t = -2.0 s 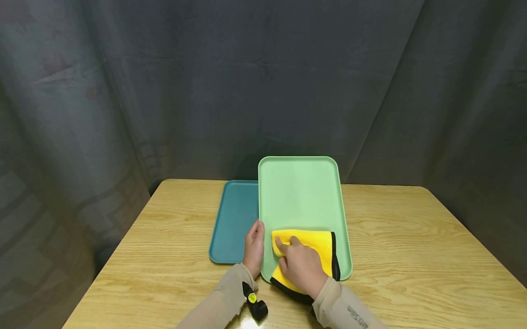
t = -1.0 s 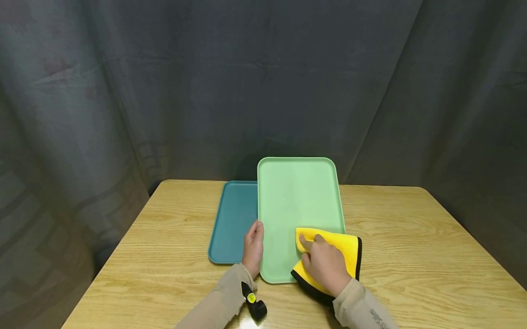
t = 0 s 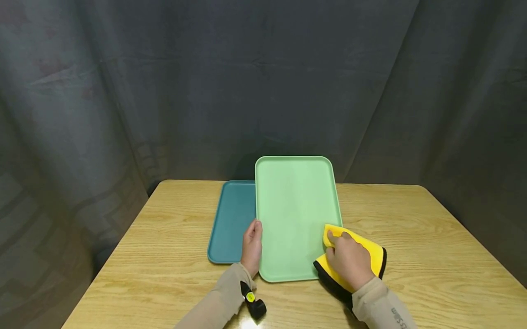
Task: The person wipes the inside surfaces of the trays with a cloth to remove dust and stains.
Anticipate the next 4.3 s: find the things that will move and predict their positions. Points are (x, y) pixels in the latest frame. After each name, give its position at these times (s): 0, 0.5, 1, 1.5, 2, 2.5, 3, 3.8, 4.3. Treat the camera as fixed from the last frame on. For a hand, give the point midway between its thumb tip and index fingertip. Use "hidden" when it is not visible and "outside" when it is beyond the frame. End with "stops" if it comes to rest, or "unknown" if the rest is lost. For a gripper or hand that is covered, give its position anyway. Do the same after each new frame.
yellow cloth with black trim: (352, 261) (353, 262) (353, 265) (350, 266) (340, 265) (327, 265) (314, 266) (298, 266) (292, 265)
right hand: (335, 244) (338, 243) (338, 245) (333, 248) (322, 248) (307, 249) (293, 250) (273, 250) (267, 254)

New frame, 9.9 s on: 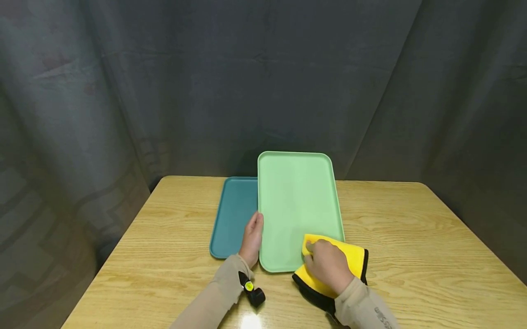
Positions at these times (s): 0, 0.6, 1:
yellow cloth with black trim: (332, 269) (321, 268) (314, 267)
right hand: (311, 257) (299, 253) (291, 252)

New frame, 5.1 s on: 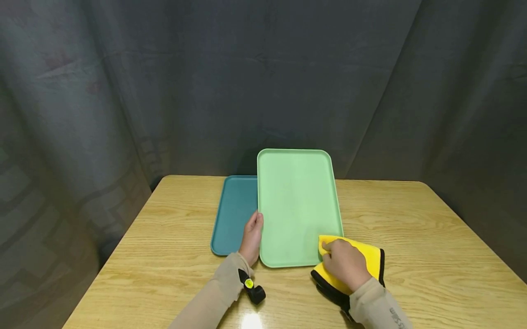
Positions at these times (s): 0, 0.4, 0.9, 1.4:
right hand: (329, 253) (339, 259) (344, 263) (342, 267)

